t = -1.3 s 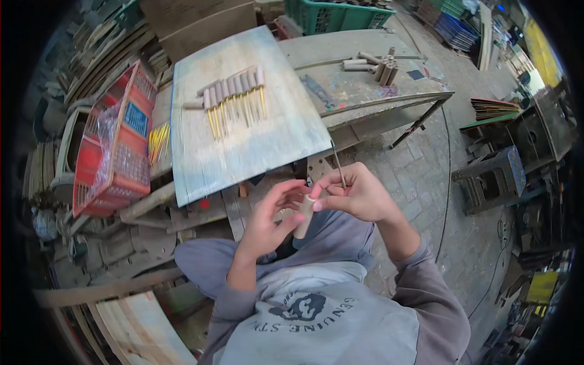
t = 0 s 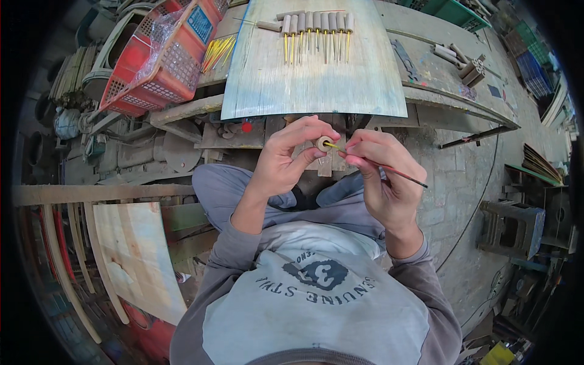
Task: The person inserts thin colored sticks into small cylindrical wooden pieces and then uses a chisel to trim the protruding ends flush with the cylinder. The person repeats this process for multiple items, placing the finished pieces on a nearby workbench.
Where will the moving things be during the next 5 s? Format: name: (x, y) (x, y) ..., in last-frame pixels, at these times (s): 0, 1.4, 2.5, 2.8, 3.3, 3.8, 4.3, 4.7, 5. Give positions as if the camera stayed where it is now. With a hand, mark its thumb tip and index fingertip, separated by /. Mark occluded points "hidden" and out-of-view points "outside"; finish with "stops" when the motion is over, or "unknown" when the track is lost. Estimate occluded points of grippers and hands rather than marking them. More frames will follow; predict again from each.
small wooden cylinder: (324, 144) (315, 149) (310, 152) (312, 155) (314, 155) (314, 159) (313, 158) (310, 154) (280, 142)
thin red and yellow stick: (376, 164) (368, 162) (363, 173) (364, 180) (366, 180) (366, 185) (365, 182) (360, 177) (323, 133)
left hand: (324, 154)/(333, 136) (327, 154)/(323, 144) (320, 166)/(320, 146) (321, 171)/(321, 149) (323, 170)/(325, 149) (323, 174)/(325, 153) (326, 170)/(325, 154) (321, 161)/(319, 152) (295, 144)/(294, 137)
right hand: (351, 157)/(355, 149) (339, 158)/(340, 150) (337, 169)/(338, 160) (340, 174)/(340, 164) (343, 173)/(343, 165) (345, 177)/(344, 171) (345, 175)/(344, 170) (332, 180)/(335, 158) (414, 63)/(416, 55)

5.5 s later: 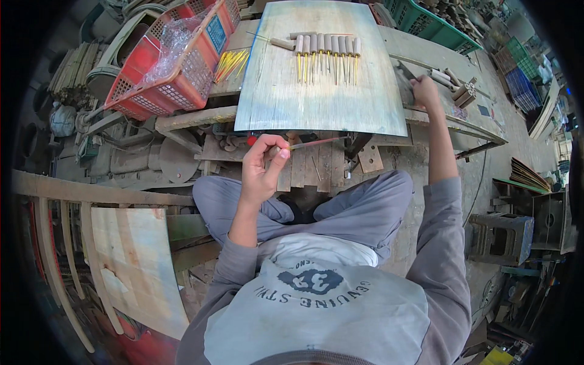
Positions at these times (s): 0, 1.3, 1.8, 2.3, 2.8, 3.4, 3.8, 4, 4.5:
small wooden cylinder: (274, 152) (292, 154) (295, 155) (299, 153) (312, 153) (323, 158) (318, 159) (314, 160) (285, 155)
thin red and yellow stick: (318, 141) (336, 152) (340, 151) (341, 149) (360, 144) (363, 146) (363, 147) (362, 148) (336, 141)
flat dark metal wrench-like tool: (409, 75) (395, 160) (400, 160) (423, 147) (446, 138) (444, 130) (447, 136) (445, 137) (434, 154)
left hand: (286, 151)/(284, 147) (305, 153)/(302, 151) (309, 154)/(306, 153) (310, 155)/(309, 153) (329, 157)/(326, 147) (337, 164)/(338, 149) (337, 159)/(334, 152) (332, 159)/(329, 153) (303, 153)/(299, 149)
right hand: (412, 81)/(418, 83) (434, 150)/(432, 166) (395, 150)/(407, 168) (404, 138)/(418, 161) (396, 135)/(397, 140) (397, 130)/(394, 133) (399, 135)/(396, 138) (398, 135)/(393, 138) (434, 147)/(419, 149)

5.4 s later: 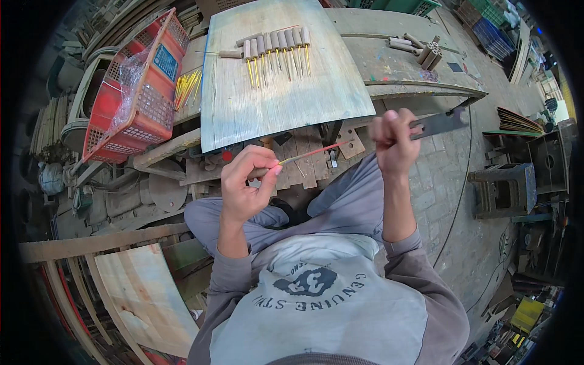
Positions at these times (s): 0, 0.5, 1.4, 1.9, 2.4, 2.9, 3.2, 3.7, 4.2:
small wooden cylinder: (259, 172) (259, 170) (252, 175) (253, 171) (272, 162) (313, 36) (316, 37) (287, 27) (248, 46)
thin red and yellow stick: (315, 151) (307, 156) (298, 156) (302, 143) (304, 156) (343, 49) (329, 53) (298, 48) (254, 69)
flat dark metal wrench-like tool: (438, 123) (353, 143) (349, 150) (376, 52) (363, 59) stops
left hand: (276, 167)/(270, 165) (274, 167)/(268, 166) (269, 168)/(262, 169) (275, 167)/(267, 159) (291, 168)/(284, 157) (245, 167)/(228, 150) (215, 205)/(205, 200) (210, 215)/(194, 215) (207, 219)/(193, 219)
right hand: (388, 117)/(396, 137) (354, 134)/(365, 146) (357, 130)/(376, 148) (375, 56)/(388, 56) (319, 158)/(316, 148) (354, 61)/(353, 63) (332, 57)/(333, 59) (299, 51)/(301, 52) (257, 65)/(261, 66)

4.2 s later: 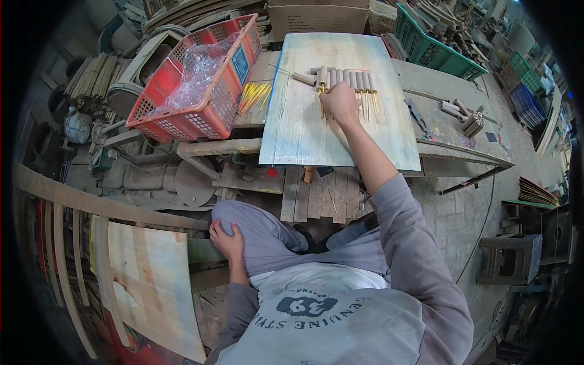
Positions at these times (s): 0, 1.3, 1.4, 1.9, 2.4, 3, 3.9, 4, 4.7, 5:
small wooden cylinder: hidden hidden hidden (368, 100) (245, 189) (229, 210) (230, 186) (229, 184) (240, 181) (239, 185)
thin red and yellow stick: hidden hidden hidden hidden hidden hidden (259, 105) (246, 126) (227, 170) (238, 182)
left hand: (233, 224)/(219, 220) (227, 226)/(213, 223) (225, 230)/(212, 227) (289, 209)/(282, 197) (244, 184)/(239, 164) (226, 205)/(220, 191) (236, 189)/(234, 176) (236, 186)/(232, 171) (246, 186)/(247, 167) (242, 192)/(250, 172)
right hand: (327, 97)/(329, 98) (447, 110)/(444, 106) (446, 110)/(444, 105) (378, 106)/(379, 88) (268, 113)/(270, 111) (264, 104)/(259, 105) (271, 78)/(266, 80) (261, 88)/(256, 89) (245, 162)/(239, 150) (257, 180)/(250, 167)

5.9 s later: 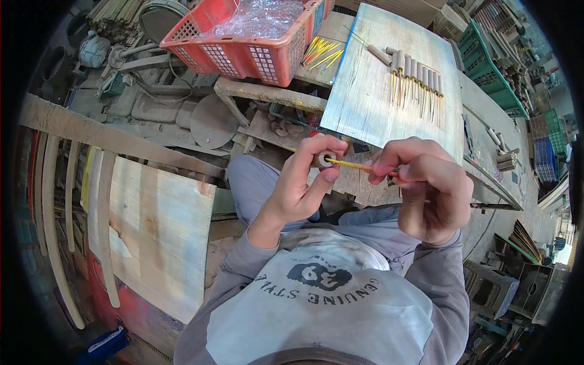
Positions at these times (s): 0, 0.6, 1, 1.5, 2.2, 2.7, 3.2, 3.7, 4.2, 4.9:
flat dark metal wrench-like tool: (468, 132) (468, 132) (468, 132) (468, 132) (469, 129) (438, 207) (434, 226) (430, 227) (425, 232) (425, 229)
small wooden cylinder: (324, 160) (325, 172) (325, 176) (321, 170) hidden hidden (376, 191) (374, 186) stops
thin red and yellow stick: (371, 169) (370, 175) (366, 181) (358, 162) (372, 160) (407, 193) (409, 210) (405, 209) stops
left hand: (336, 173)/(337, 145) (335, 176)/(331, 161) (332, 178)/(328, 167) (332, 171)/(328, 164) (354, 175)/(349, 171) (378, 188)/(376, 181) (383, 207)/(385, 181) (379, 199)/(379, 181) (380, 200)/(379, 180) (380, 203)/(382, 185)
right hand: (401, 173)/(400, 167) (396, 168)/(397, 169) (386, 188)/(383, 174) (389, 181)/(401, 142) (469, 136)/(472, 137) (402, 210)/(409, 185) (403, 210)/(404, 206) (400, 207)/(403, 200) (395, 210)/(400, 201) (394, 210)/(399, 201)

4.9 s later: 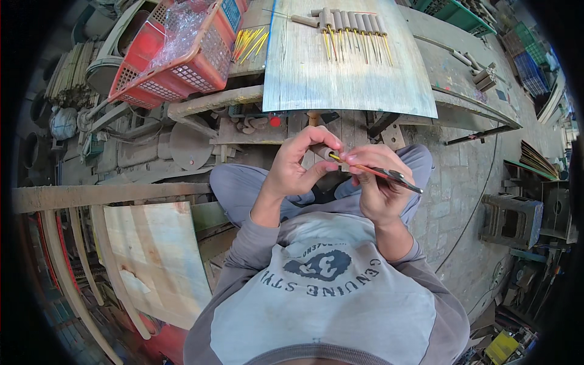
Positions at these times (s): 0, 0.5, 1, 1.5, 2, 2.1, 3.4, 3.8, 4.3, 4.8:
flat dark metal wrench-like tool: (397, 179) (396, 167) (391, 161) (422, 133) (487, 190) (449, 170) (510, 173) (466, 161) (528, 161) (457, 89)
small wooden cylinder: (324, 151) (318, 154) (316, 152) (312, 140) (346, 139) (351, 141) (388, 155) (376, 155) (359, 178) (341, 160)
thin red and yellow stick: (363, 168) (362, 160) (364, 155) (360, 135) (395, 151) (401, 154) (425, 156) (416, 149) (403, 168) (383, 148)
left hand: (336, 166)/(333, 147) (331, 157)/(327, 148) (327, 153)/(323, 148) (324, 138)/(322, 135) (357, 142)/(354, 136) (363, 144)/(360, 138) (397, 155)/(393, 150) (385, 155)/(381, 151) (366, 174)/(362, 172) (352, 159)/(350, 155)
right hand: (354, 168)/(351, 158) (351, 158)/(346, 154) (347, 159)/(343, 148) (412, 151)/(427, 154) (459, 149)/(454, 168) (462, 151)/(458, 168) (486, 151)/(489, 172) (461, 147)/(472, 164) (499, 147)/(500, 166) (455, 95)/(463, 106)

